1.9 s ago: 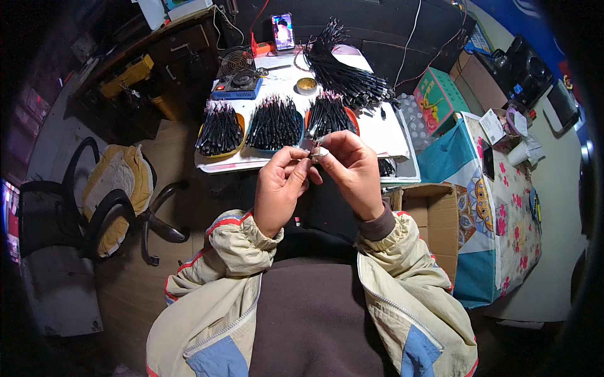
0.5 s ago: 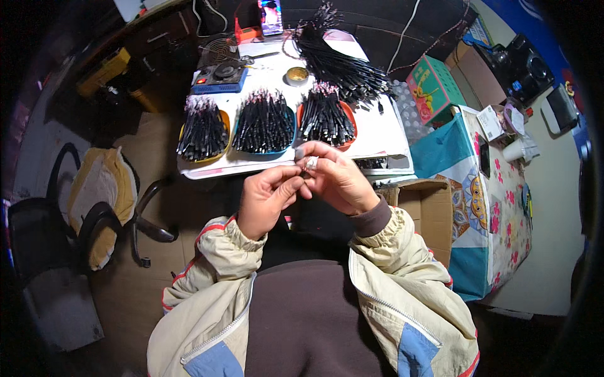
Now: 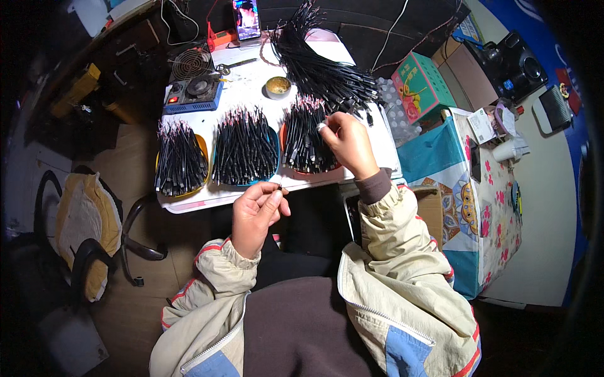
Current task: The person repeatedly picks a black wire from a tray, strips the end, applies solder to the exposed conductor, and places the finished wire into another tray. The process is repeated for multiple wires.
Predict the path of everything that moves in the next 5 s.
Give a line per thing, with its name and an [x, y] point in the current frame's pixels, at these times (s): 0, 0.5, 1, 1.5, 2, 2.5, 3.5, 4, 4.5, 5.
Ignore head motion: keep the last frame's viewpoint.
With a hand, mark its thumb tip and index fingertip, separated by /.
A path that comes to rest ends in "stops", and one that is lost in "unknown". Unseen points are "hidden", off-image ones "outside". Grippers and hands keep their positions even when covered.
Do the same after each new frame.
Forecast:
bundle of black cables: [281, 192] [271, 184] [280, 180] [286, 196] [291, 202] [279, 194] [255, 211] [252, 202] [266, 251] [163, 242]
left hand: [278, 193]/[283, 190] [270, 183]/[277, 182] [272, 177]/[282, 170] [282, 197]/[289, 188] [286, 205]/[297, 200] [280, 195]/[289, 198] [251, 177]/[264, 177] [225, 157]/[243, 156] [257, 225]/[271, 218] [150, 246]/[169, 239]
right hand: [325, 128]/[330, 126] [321, 124]/[328, 126] [299, 198]/[299, 194] [296, 188]/[296, 178] [308, 188]/[296, 177] [326, 83]/[326, 79] [352, 52]/[354, 48] [331, 257]/[332, 254] [300, 189]/[292, 181] [199, 212]/[189, 199]

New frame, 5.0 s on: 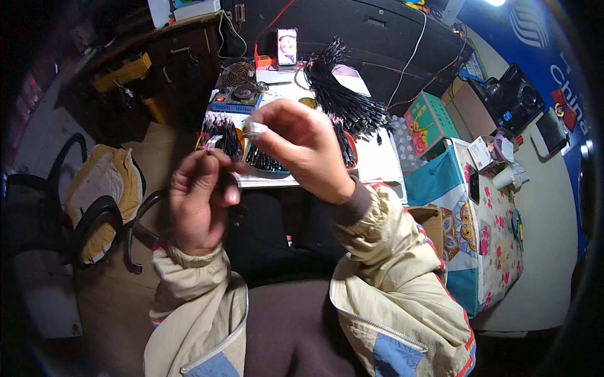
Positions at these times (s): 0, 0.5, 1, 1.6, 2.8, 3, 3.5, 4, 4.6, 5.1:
bundle of black cables: [215, 162] [243, 192] [285, 182] [288, 185] [295, 201] [294, 199] [290, 194] [291, 196] [292, 201] [301, 209]
left hand: [203, 163]/[221, 160] [227, 191]/[241, 179] [282, 183]/[291, 179] [284, 187]/[292, 180] [295, 202]/[303, 204] [293, 202]/[299, 201] [288, 196]/[295, 197] [288, 199]/[294, 203] [288, 202]/[294, 210] [296, 209]/[300, 216]
right hand: [258, 136]/[253, 128] [253, 181]/[247, 166] [305, 175]/[301, 167] [304, 176]/[296, 176] [304, 185]/[297, 186] [301, 185]/[294, 184] [295, 184]/[289, 181] [306, 174]/[303, 188] [321, 187]/[320, 179] [316, 211]/[314, 200]

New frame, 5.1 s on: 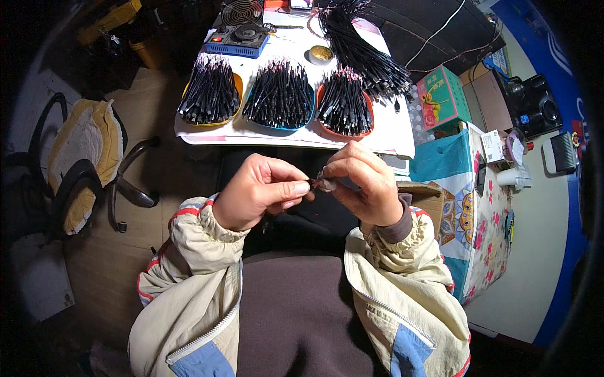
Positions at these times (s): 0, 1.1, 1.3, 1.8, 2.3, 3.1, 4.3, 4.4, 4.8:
bundle of black cables: [311, 184] [313, 183] [316, 183] [316, 185] [307, 187] [319, 203] [328, 203] stops
left hand: [306, 185]/[309, 192] [309, 188]/[314, 192] [311, 191]/[313, 188] [309, 192]/[310, 185] [305, 192]/[308, 190] [311, 198]/[320, 196] [322, 204]/[327, 200] [321, 205]/[326, 200] [311, 214]/[329, 206]
right hand: [328, 187]/[328, 175] [334, 193]/[336, 173] [331, 189]/[334, 178] [334, 192]/[334, 175] [328, 192]/[324, 169] [337, 206]/[336, 198] [344, 200]/[333, 201] [344, 200]/[334, 200] [339, 199]/[328, 205]

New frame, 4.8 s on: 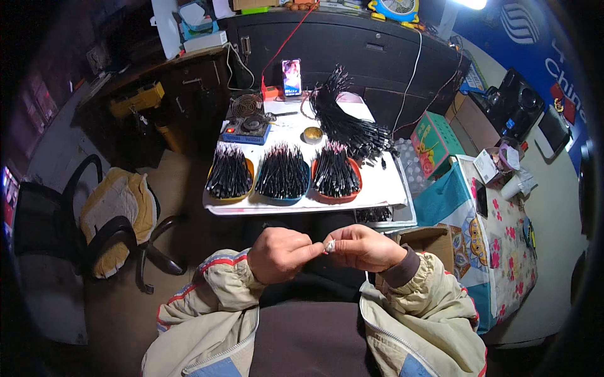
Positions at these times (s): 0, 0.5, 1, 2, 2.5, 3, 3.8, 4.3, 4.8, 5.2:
bundle of black cables: [322, 249] [319, 254] [306, 233] [320, 222] [319, 221] [319, 225] [290, 143] [258, 206] [257, 204] [260, 200]
left hand: [308, 255]/[319, 246] [309, 257]/[315, 250] [301, 212]/[314, 213] [315, 224]/[320, 219] [315, 224]/[319, 220] [313, 230]/[315, 219] [310, 122]/[308, 117] [312, 137]/[311, 134] stops
right hand: [329, 242]/[322, 249] [330, 246]/[323, 254] [320, 212]/[319, 206] [328, 222]/[325, 216] [330, 227]/[329, 214] [325, 228]/[329, 220] [324, 242]/[320, 235] [322, 246]/[319, 238] stops

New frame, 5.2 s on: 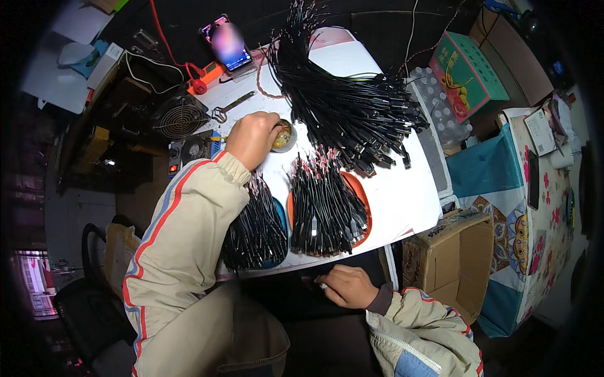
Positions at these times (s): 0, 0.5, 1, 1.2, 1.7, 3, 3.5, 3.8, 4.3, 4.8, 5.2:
bundle of black cables: [237, 264] [214, 161] [191, 154] [193, 153] [193, 152] [412, 372] [441, 246] hidden hidden hidden hidden
short black cable: hidden hidden hidden hidden hidden hidden hidden hidden hidden [166, 208] [158, 256]
left hand: [278, 129]/[274, 125] [213, 165]/[209, 160] [186, 155]/[184, 152] [188, 155]/[186, 151] [189, 154]/[188, 150] [297, 333]/[296, 293] [276, 296]/[285, 297] [203, 251]/[205, 248] [190, 194]/[186, 198] [163, 202]/[171, 201] [148, 248]/[160, 251]
right hand: [327, 288]/[323, 279] [327, 284]/[322, 277] [326, 283]/[321, 277] [327, 284]/[321, 277] [327, 284]/[321, 277] [437, 363]/[434, 344] [435, 253]/[438, 258] [445, 238]/[449, 243] [414, 255]/[422, 257] [388, 271]/[391, 265] [306, 302]/[303, 294]

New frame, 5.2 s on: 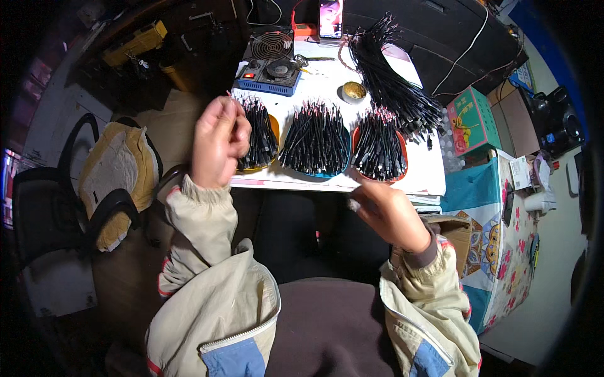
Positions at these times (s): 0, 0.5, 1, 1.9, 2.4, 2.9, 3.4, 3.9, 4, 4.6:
short black cable: [232, 118] [251, 188] [268, 192] [338, 226] [290, 201] [323, 216] [328, 241] [352, 245] [359, 247] [371, 245]
short black cable: hidden hidden [310, 142] [358, 215] [339, 254] [334, 252] [339, 248] [359, 252] [369, 253] [381, 247]
left hand: [229, 104]/[239, 113] [249, 165]/[255, 169] [266, 163]/[271, 164] [341, 196]/[344, 194] [290, 186]/[295, 186] [322, 208]/[327, 208] [331, 210]/[336, 211] [365, 227]/[371, 219] [371, 229]/[374, 223] [376, 237]/[380, 234]
right hand: [359, 208]/[361, 198] [306, 131]/[301, 127] [320, 137]/[312, 129] [354, 252]/[351, 247] [365, 220]/[362, 211] [342, 253]/[335, 248] [342, 237]/[342, 215] [362, 241]/[371, 216] [383, 235]/[388, 213] [389, 235]/[387, 227]

